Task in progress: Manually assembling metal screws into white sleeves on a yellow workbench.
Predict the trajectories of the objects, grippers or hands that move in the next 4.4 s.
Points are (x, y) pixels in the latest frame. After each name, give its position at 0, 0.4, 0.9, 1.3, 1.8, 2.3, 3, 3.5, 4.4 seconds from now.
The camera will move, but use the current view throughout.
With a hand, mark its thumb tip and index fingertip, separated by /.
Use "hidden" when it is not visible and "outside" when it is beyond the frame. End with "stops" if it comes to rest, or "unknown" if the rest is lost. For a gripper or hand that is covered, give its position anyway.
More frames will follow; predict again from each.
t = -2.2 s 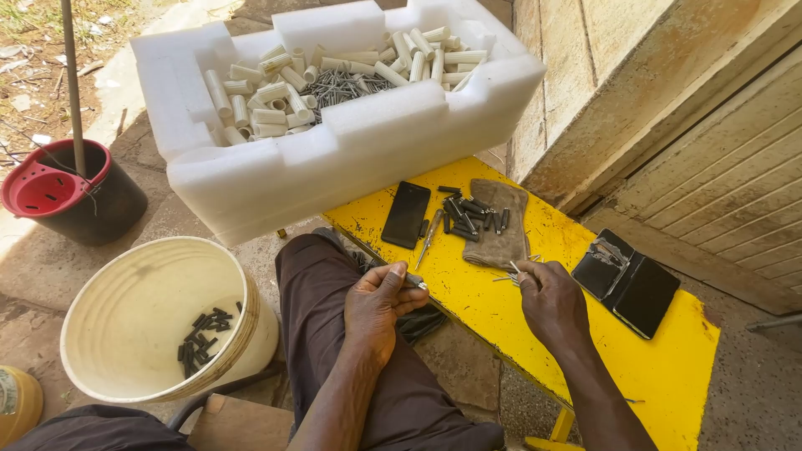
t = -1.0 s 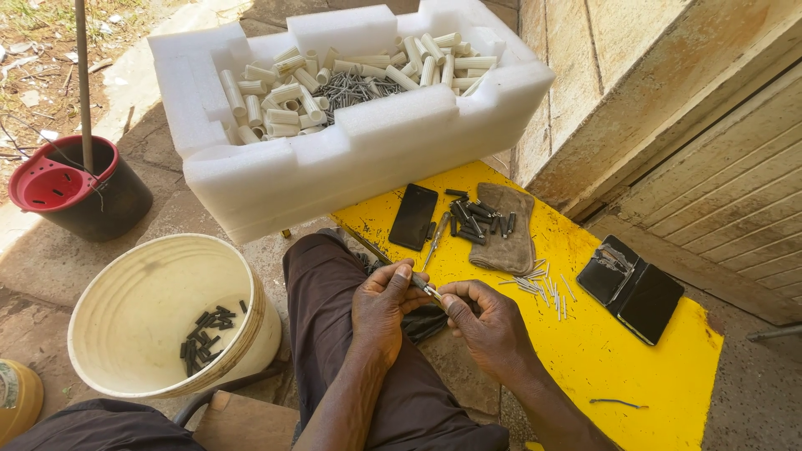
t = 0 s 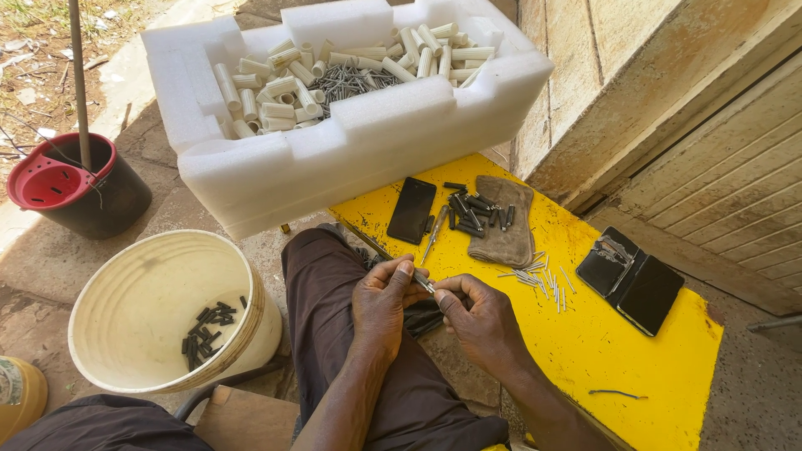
black plastic sleeve: (421, 279) (418, 281) (414, 284) (417, 276) (420, 273) (414, 272) (412, 277) (410, 271) (438, 278)
left hand: (408, 266)/(413, 256) (410, 265)/(415, 260) (406, 265)/(413, 260) (416, 273)/(417, 255) (421, 276)/(427, 254) (416, 277)/(419, 250) (410, 271)/(417, 251) (415, 276)/(418, 251) (436, 289)/(430, 251)
right hand: (438, 292)/(431, 293) (434, 292)/(438, 290) (436, 289)/(428, 289) (434, 294)/(433, 272) (428, 296)/(424, 275) (430, 297)/(423, 282) (423, 300)/(419, 275) (419, 297)/(417, 280) (439, 283)/(428, 269)

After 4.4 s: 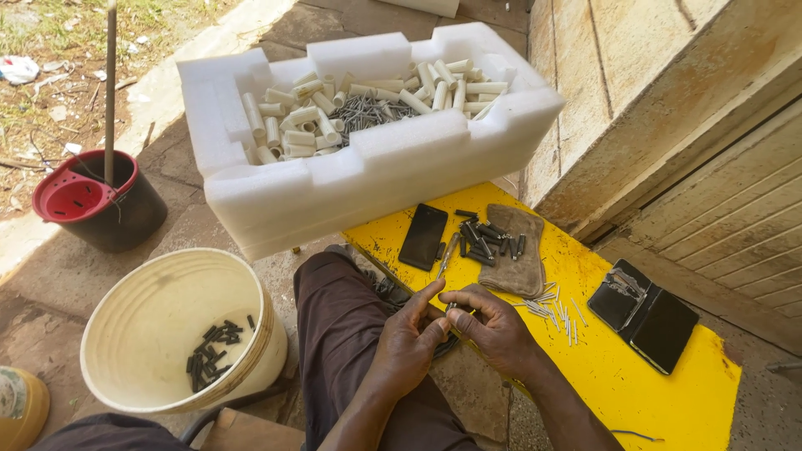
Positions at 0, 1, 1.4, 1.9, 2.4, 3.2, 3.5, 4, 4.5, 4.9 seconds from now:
black plastic sleeve: (451, 309) (447, 301) (448, 304) (515, 251) (513, 243) stops
black plastic sleeve: (481, 258) (481, 258) (481, 258) (481, 258) (481, 258) (434, 324) (434, 316) (433, 313) (419, 306) (423, 306)
left hand: (447, 320)/(442, 280) (437, 316)/(443, 297) (436, 314)/(443, 298) (432, 309)/(434, 285) (431, 310)/(438, 288) (433, 306)/(439, 298) (433, 309)/(434, 283) (425, 301)/(430, 284) (406, 295)/(409, 284) (409, 295)/(411, 285)
right hand: (451, 313)/(439, 298) (461, 301)/(455, 282) (462, 305)/(455, 290) (518, 261)/(523, 262) (490, 263)/(496, 263) (442, 342)/(446, 336) (581, 314)/(576, 312) (585, 314)/(587, 329) (455, 347)/(451, 345) (452, 339)/(449, 341)

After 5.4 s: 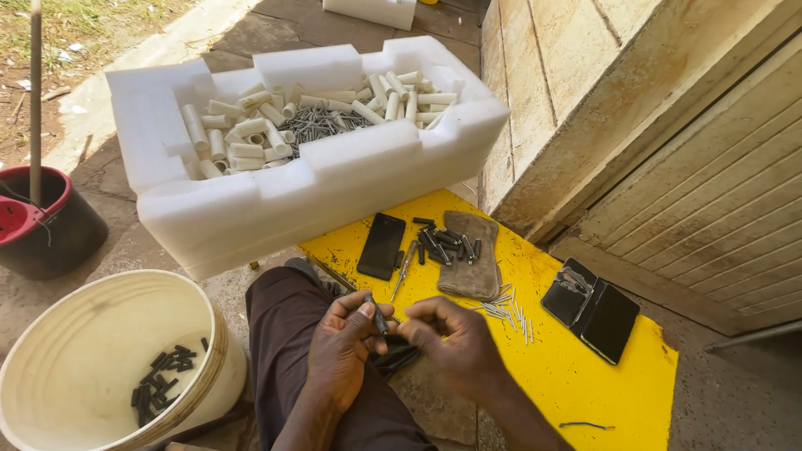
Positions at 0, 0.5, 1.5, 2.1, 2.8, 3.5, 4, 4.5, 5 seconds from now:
thin metal screw: hidden hidden hidden hidden hidden (505, 303) (454, 309) (402, 331) (398, 315)
right hand: (403, 330)/(403, 318) (504, 316)/(501, 306) (512, 286)/(502, 284) (507, 305)/(507, 304) (509, 306)/(506, 307) (510, 306)/(510, 309) (465, 322)/(461, 321) (412, 343)/(411, 338) (399, 326)/(403, 321)

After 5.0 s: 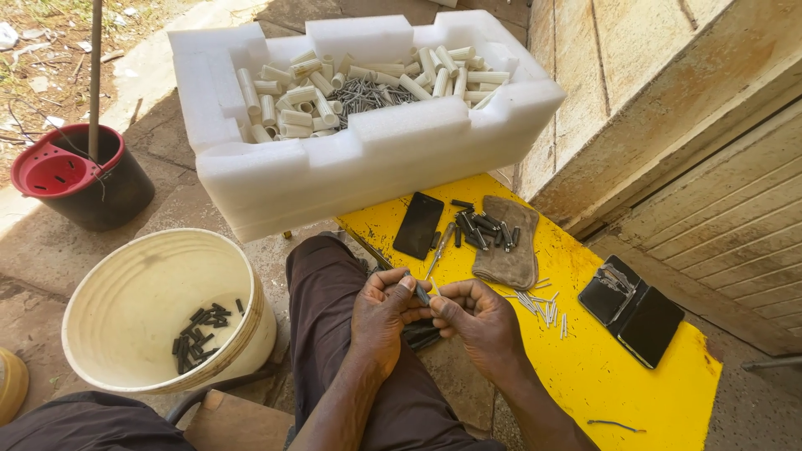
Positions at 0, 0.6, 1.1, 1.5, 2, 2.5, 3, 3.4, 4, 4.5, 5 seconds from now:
thin metal screw: hidden hidden hidden hidden hidden (543, 287) (440, 309) (437, 306) hidden hidden hidden
right hand: (437, 303)/(440, 300) (433, 310)/(436, 310) (433, 310)/(430, 307) (433, 313)/(434, 311) (566, 306)/(561, 300) (551, 294)/(549, 298) (450, 319)/(447, 316) (443, 313)/(439, 309) (438, 302)/(434, 295) (555, 320)/(555, 321) (544, 316)/(548, 327)

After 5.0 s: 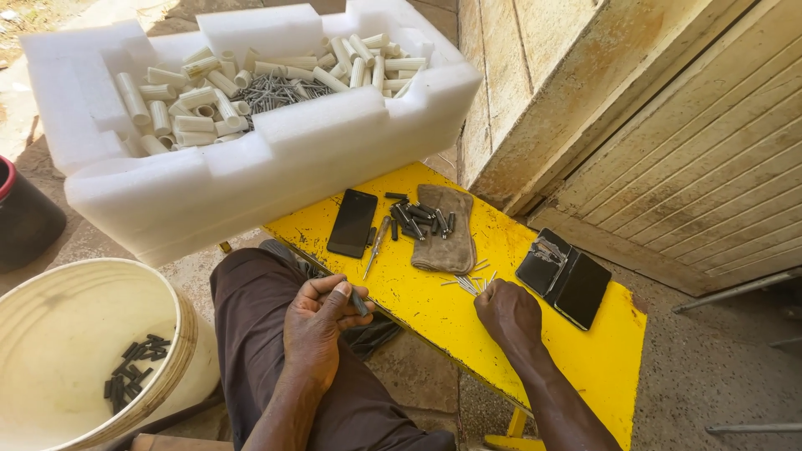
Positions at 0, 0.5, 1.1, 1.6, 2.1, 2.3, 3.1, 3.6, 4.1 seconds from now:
thin metal screw: hidden (398, 305) (368, 311) (364, 310) (360, 313) (362, 312) hidden hidden hidden
right hand: (486, 298)/(491, 308) (408, 322)/(404, 315) (379, 318)/(374, 317) (371, 316)/(367, 311) (364, 318)/(362, 308) (375, 313)/(372, 310) (358, 322)/(349, 307) (355, 313)/(352, 302) (359, 312)/(357, 296)

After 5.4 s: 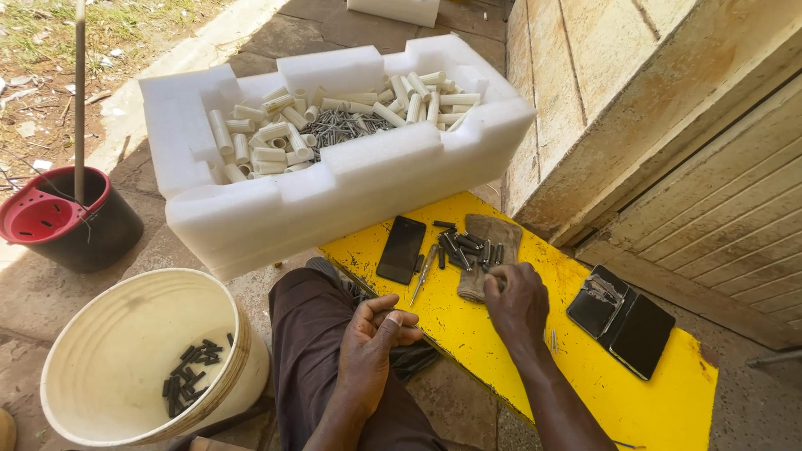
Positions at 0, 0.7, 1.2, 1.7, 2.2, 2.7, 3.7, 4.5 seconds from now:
black plastic sleeve: (441, 258) (443, 269) (436, 329) (419, 320) (421, 318) (421, 318) (421, 322) (395, 318)
thin metal screw: hidden hidden hidden hidden hidden hidden (537, 303) (427, 333)
left hand: (393, 315)/(393, 294) (396, 312)/(398, 298) (418, 327)/(418, 305) (413, 328)/(419, 318) (414, 327)/(420, 318) (417, 329)/(423, 319) (416, 328)/(423, 322) (390, 317)/(394, 296)
right hand: (491, 281)/(492, 280) (445, 281)/(443, 281) (434, 345)/(438, 345) (528, 335)/(525, 334) (538, 334)/(542, 344) (538, 326)/(541, 341) (540, 317)/(540, 315) (434, 342)/(426, 333)

